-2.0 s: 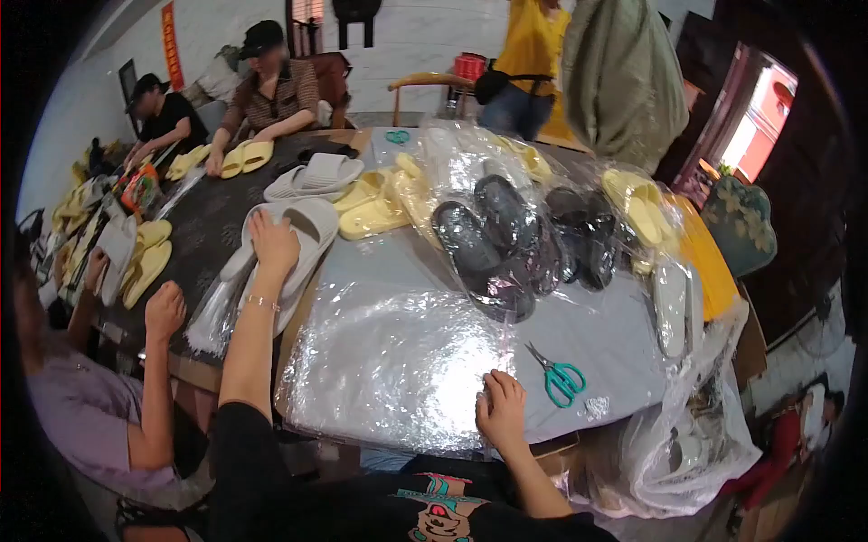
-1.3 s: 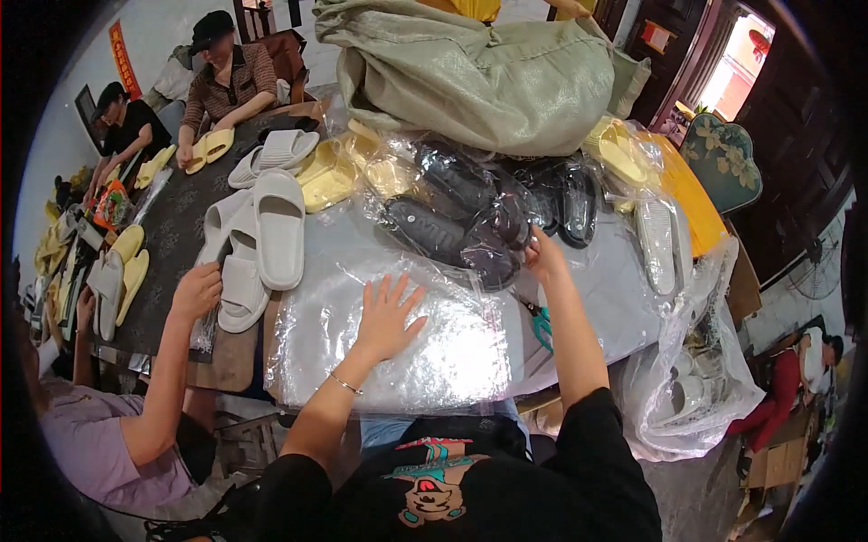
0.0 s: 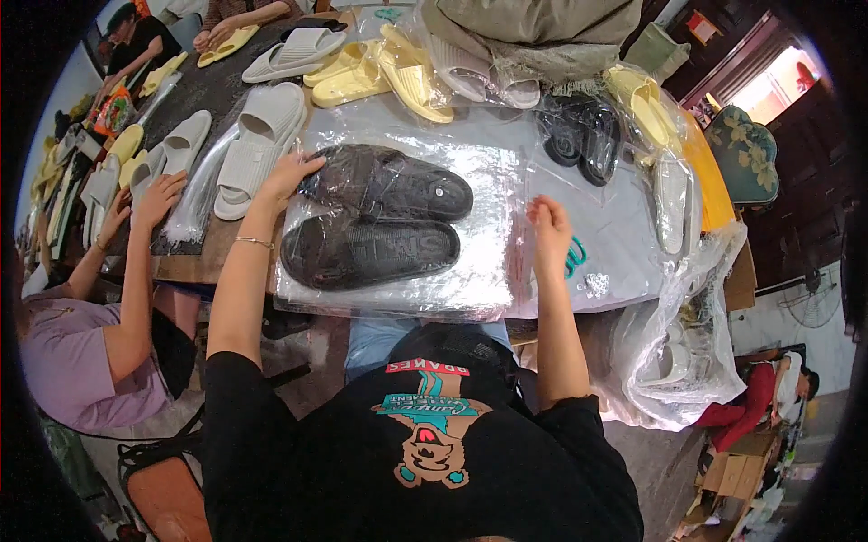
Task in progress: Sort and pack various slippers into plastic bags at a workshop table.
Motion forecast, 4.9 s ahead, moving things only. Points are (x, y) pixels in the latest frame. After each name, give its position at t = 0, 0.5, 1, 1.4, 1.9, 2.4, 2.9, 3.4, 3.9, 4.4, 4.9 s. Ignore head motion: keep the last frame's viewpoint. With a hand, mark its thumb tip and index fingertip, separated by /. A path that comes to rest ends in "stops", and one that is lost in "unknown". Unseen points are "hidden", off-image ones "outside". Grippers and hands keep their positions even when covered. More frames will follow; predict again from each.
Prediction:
black slipper: (369, 252) (381, 250) (550, 255) (372, 231) (405, 211) (405, 211) (405, 211) (405, 211) (413, 225) (438, 219) (445, 196)
black slipper: (388, 183) (393, 182) (553, 193) (452, 163) (469, 223) (475, 221) (475, 221) (475, 221) (469, 224) (476, 199) (481, 215)
clear plastic bag: (400, 217) (392, 219) (397, 226) (369, 229) (334, 233) stops
left hand: (320, 162)/(321, 162) (324, 206)/(318, 176) (346, 223)/(331, 185) (360, 246)/(359, 216) (358, 240)/(354, 210) (457, 273)/(466, 238) (448, 269)/(454, 236) (463, 273)/(464, 239) (410, 231)/(383, 203) (433, 223)/(425, 222) (443, 220)/(440, 205)
right hand: (530, 206)/(526, 199) (416, 229)/(420, 195) (560, 235)/(571, 225) (420, 205)/(449, 228) (467, 223)/(472, 216) (479, 281)/(480, 271) (585, 273)/(589, 272) (609, 282)/(613, 279) (495, 211)/(500, 163) (515, 184)/(507, 120) (534, 168)/(550, 111)

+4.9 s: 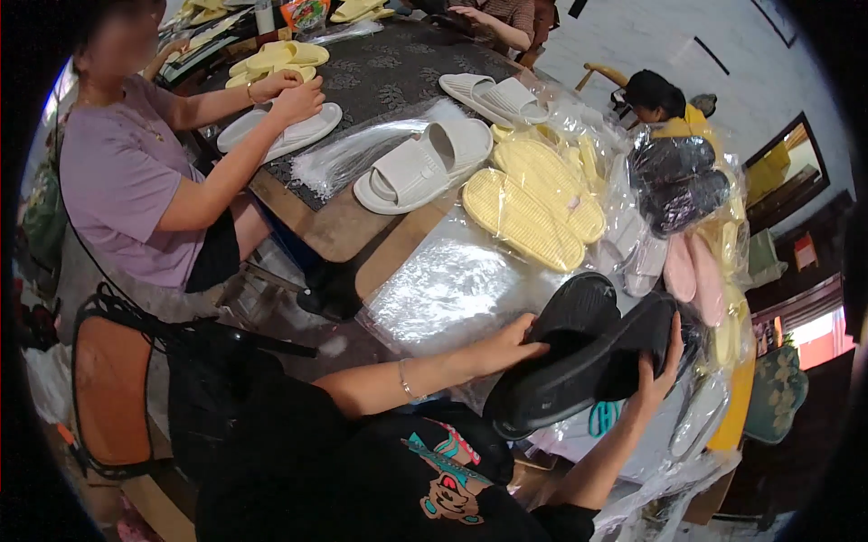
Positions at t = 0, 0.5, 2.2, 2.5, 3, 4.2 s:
black slipper: (563, 329) (520, 296) (372, 109) (394, 127) stops
black slipper: (590, 370) (578, 353) (478, 138) stops
yellow slipper: (522, 221) (522, 221) (522, 221) (522, 221) (527, 231) (522, 325)
yellow slipper: (549, 187) (549, 187) (549, 187) (549, 187) (554, 190) (522, 256)
clear plastic bag: (536, 203) (536, 203) (536, 203) (536, 203) (542, 210) (523, 289)
left hand: (549, 347)/(548, 328) (494, 294)/(511, 295) (380, 96)/(374, 100) (483, 141)/(495, 119) (510, 253)/(544, 226) (572, 335)/(609, 311)
right hand: (640, 353)/(677, 316) (600, 365)/(637, 313) (492, 355)/(516, 325) (501, 358)/(525, 331) (507, 363)/(530, 335) (497, 352)/(515, 334)

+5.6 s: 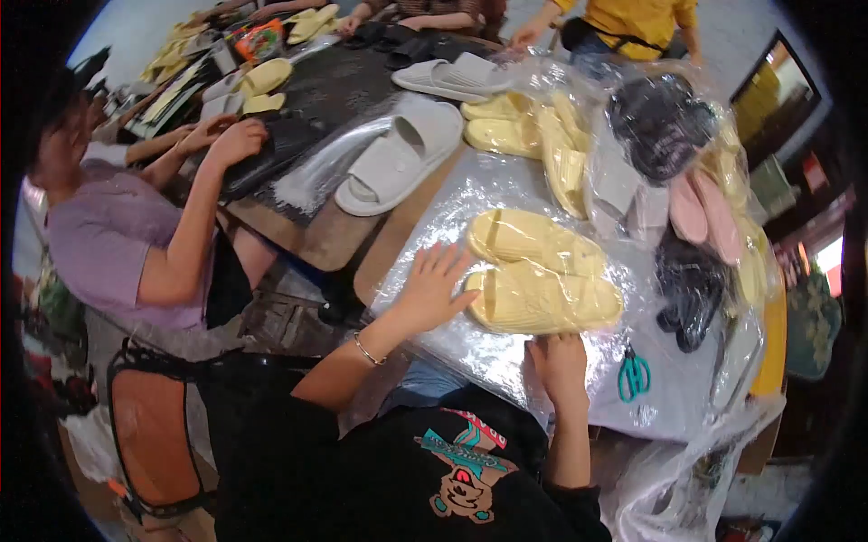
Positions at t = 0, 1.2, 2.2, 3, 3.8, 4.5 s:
yellow slipper: (542, 301) (525, 310) (649, 365) (518, 333) (528, 334) (530, 333)
yellow slipper: (534, 244) (538, 256) (683, 326) (578, 324) (586, 327) (588, 324)
clear plastic bag: (538, 272) (525, 284) (502, 290) (508, 278) (508, 270) (511, 257)
left hand: (473, 295)/(467, 253) (453, 268)/(444, 271) (415, 231)/(407, 230) (485, 250)/(496, 217) (479, 230)/(487, 210) (471, 196)/(471, 199)
right hand: (533, 345)/(545, 331) (579, 317)/(569, 294) (671, 347)/(687, 328) (550, 328)/(560, 325) (556, 328)/(566, 332) (561, 332)/(568, 332)

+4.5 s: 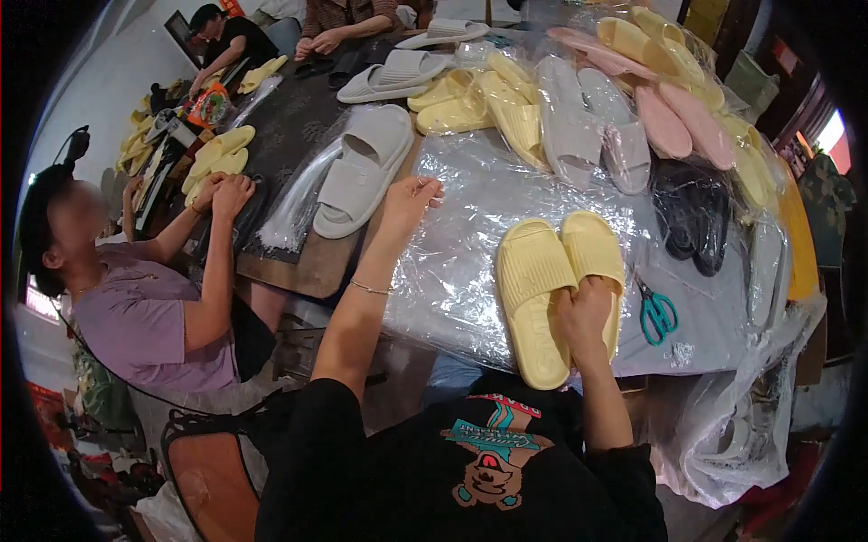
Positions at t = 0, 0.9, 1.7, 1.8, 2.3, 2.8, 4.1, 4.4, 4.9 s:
yellow slipper: (595, 275) (591, 258) (590, 273) stops
clear plastic bag: (495, 230) (395, 123) (648, 350) (701, 414) (608, 384) hidden hidden hidden hidden
left hand: (437, 183)/(439, 186) (277, 173)/(285, 169) (504, 321)/(516, 291) (517, 305)/(528, 274) (538, 288)/(552, 248) (534, 304)/(559, 263) (532, 303)/(553, 263) (532, 299)/(561, 269) (526, 266)/(532, 227)
right hand: (567, 291)/(575, 289) (578, 261)/(594, 241) (638, 354)/(647, 331) (711, 420)/(718, 397) (619, 381)/(615, 378) (523, 258)/(515, 259) (549, 359)/(549, 362) (594, 403)/(597, 406) (646, 321)/(651, 307)

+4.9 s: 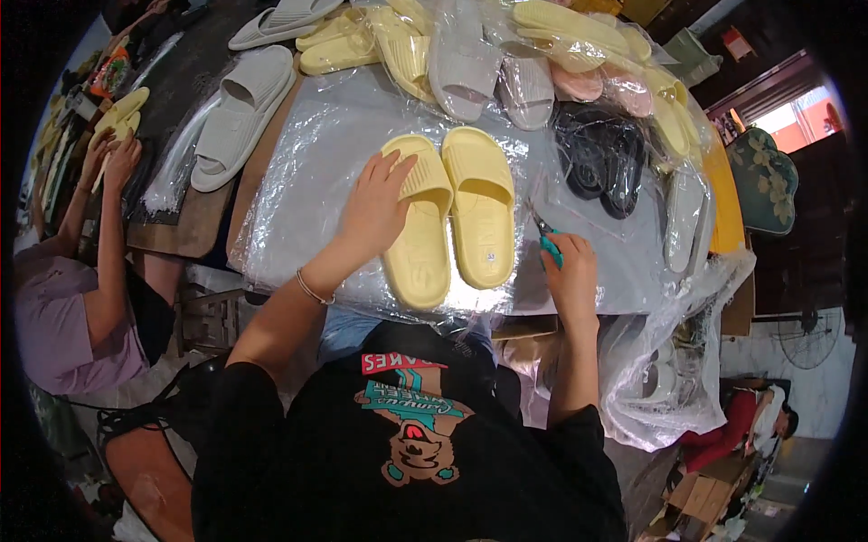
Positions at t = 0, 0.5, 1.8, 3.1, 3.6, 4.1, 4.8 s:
yellow slipper: (415, 220) (402, 203) stops
teal-handled scissors: (547, 241) (555, 245) (555, 245) (543, 247) (565, 251) stops
left hand: (403, 201)/(408, 158) (453, 264)/(474, 232) (449, 262)/(470, 229) (429, 227)/(430, 222) (420, 242)/(421, 235) (417, 243)/(423, 205) (412, 240)/(419, 220)
right hand: (545, 256)/(549, 242) (497, 264)/(498, 252) (594, 287)/(601, 291) (532, 255)/(553, 253) (455, 129)/(452, 125) (575, 223)/(573, 232) (525, 321)/(528, 319)

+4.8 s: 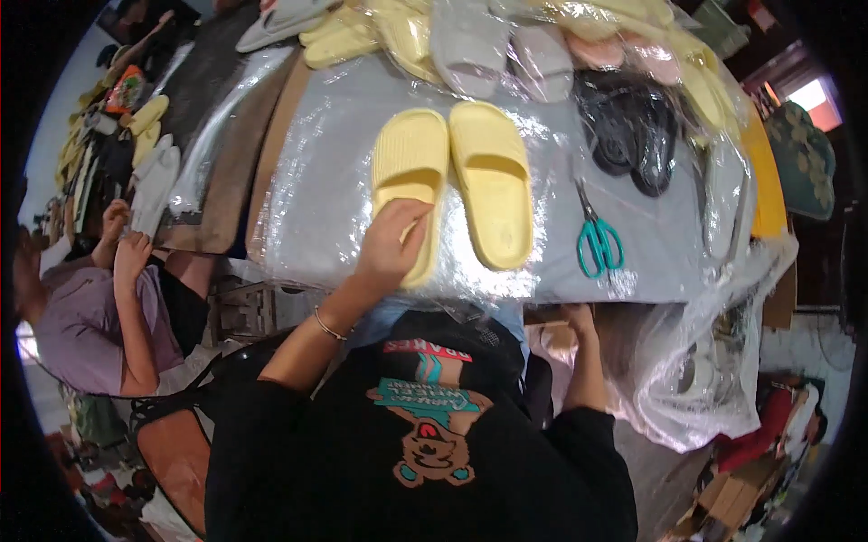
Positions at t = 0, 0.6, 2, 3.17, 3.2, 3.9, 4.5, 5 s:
yellow slipper: (408, 194) (417, 199) (329, 153) (246, 144) stops
yellow slipper: (491, 184) (498, 193) (418, 98) (258, 87) stops
bagged pair of yellow slippers: outside outside outside outside outside outside (399, 195) (407, 202)
left hand: (423, 228)/(428, 207) (424, 182)/(420, 124) (240, 181)/(267, 157) (412, 215)/(405, 174) (413, 214)/(407, 174) (412, 210)/(404, 170) (315, 151)/(337, 149) (339, 160)/(331, 141)
right hand: (560, 306)/(564, 303) (503, 171)/(492, 115) (445, 191)/(492, 143) (569, 23)/(556, 43) (572, 23)/(559, 42) (598, 37)/(600, 38) (487, 279)/(480, 238) (466, 253)/(504, 206)

